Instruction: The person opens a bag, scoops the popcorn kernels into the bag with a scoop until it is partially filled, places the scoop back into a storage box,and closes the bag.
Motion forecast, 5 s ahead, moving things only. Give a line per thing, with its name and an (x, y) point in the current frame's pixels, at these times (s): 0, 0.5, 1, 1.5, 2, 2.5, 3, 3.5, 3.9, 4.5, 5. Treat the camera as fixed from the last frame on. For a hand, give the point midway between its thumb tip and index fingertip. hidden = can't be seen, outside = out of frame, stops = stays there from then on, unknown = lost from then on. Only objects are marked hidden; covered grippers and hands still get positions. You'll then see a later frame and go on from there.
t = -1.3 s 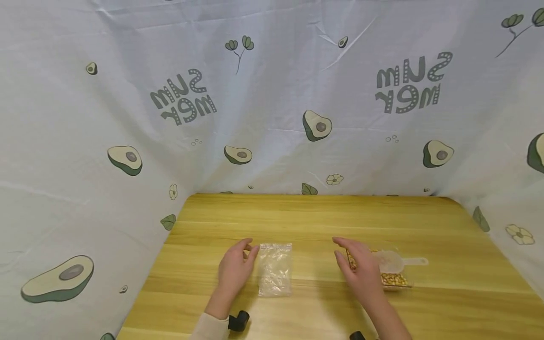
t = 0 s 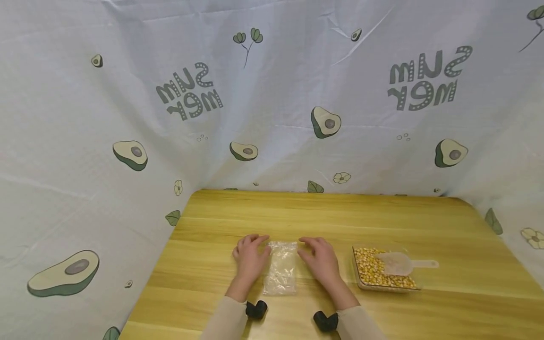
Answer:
small clear plastic zip bag: (280, 268) (280, 268) (281, 268) (282, 269) (286, 273) (293, 275) (298, 277) (303, 278) (308, 273) (332, 259) (322, 262)
left hand: (279, 244) (280, 247) (279, 249) (280, 252) (283, 256) (298, 252) (308, 255) (314, 254) (314, 253) (327, 255) (339, 261)
right hand: (309, 247) (305, 250) (305, 252) (306, 255) (310, 256) (315, 258) (319, 260) (325, 264) (331, 263) (340, 254) (336, 261)

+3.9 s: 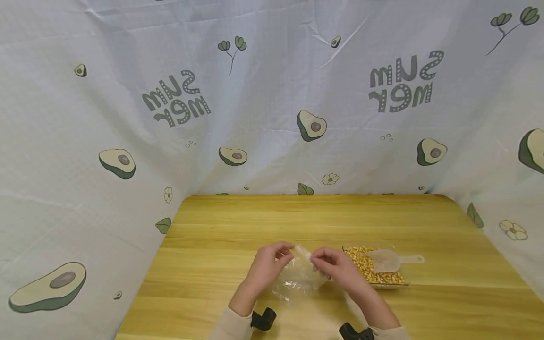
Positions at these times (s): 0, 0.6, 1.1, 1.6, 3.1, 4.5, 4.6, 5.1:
small clear plastic zip bag: (299, 273) (322, 258) (312, 262) (313, 263) (311, 267) (310, 267) stops
left hand: (304, 253) (316, 254) (328, 260) (327, 260) (321, 262) (318, 262) (318, 262) (311, 260)
right hand: (322, 262) (330, 253) (326, 260) (326, 263) (323, 265) (322, 265) (322, 264) (330, 260)

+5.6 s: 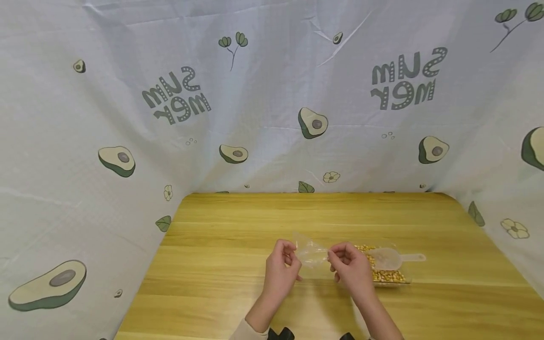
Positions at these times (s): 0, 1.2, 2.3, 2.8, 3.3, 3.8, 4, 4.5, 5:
left hand: (307, 258) (326, 256) (322, 251) (319, 255) (316, 255) stops
right hand: (339, 255) (333, 256) (331, 255) (330, 256) (329, 252) (329, 253) (328, 253) (331, 249) (358, 241)

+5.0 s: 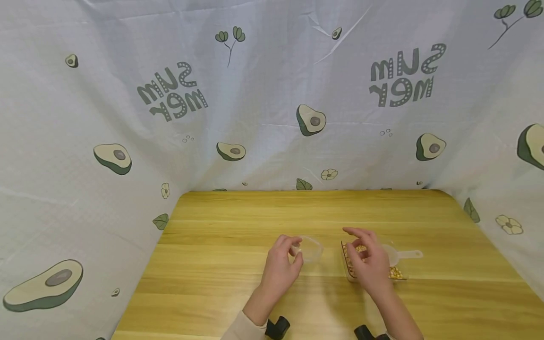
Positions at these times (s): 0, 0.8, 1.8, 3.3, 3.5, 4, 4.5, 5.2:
small clear plastic zip bag: (308, 250) (306, 250) (307, 250) (301, 250) stops
translucent plastic scoop: (391, 255) (391, 255) (391, 255) (366, 254) (364, 254) (355, 254) stops
clear storage box of popcorn kernels: (367, 261) (367, 261) (373, 261) (352, 259) (349, 259) (340, 258) stops
left hand: (312, 250) (310, 249) (309, 249) (302, 248) (301, 247) stops
right hand: (357, 238) (424, 250) (419, 253) (396, 253) (394, 255) (383, 256) stops

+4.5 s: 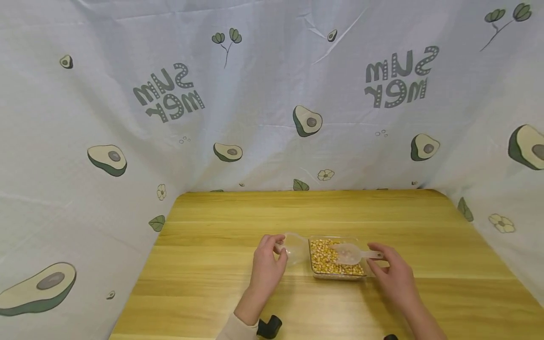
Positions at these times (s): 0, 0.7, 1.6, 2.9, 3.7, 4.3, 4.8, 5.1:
translucent plastic scoop: (351, 254) (350, 254) (350, 255) (343, 247) (324, 242) stops
right hand: (380, 255) (378, 258) (380, 260) (378, 250) (359, 244) (355, 242) stops

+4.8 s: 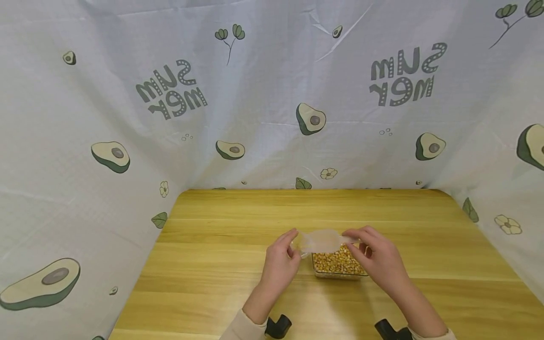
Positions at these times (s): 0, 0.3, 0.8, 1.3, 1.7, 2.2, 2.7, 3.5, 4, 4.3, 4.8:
translucent plastic scoop: (324, 241) (323, 241) (326, 241) (344, 238) (355, 248) (360, 252) (354, 254) (349, 254) stops
right hand: (356, 243) (355, 245) (362, 242) (381, 243) (389, 251) (392, 256) (382, 260) (377, 261) (374, 260) (375, 260) (378, 260)

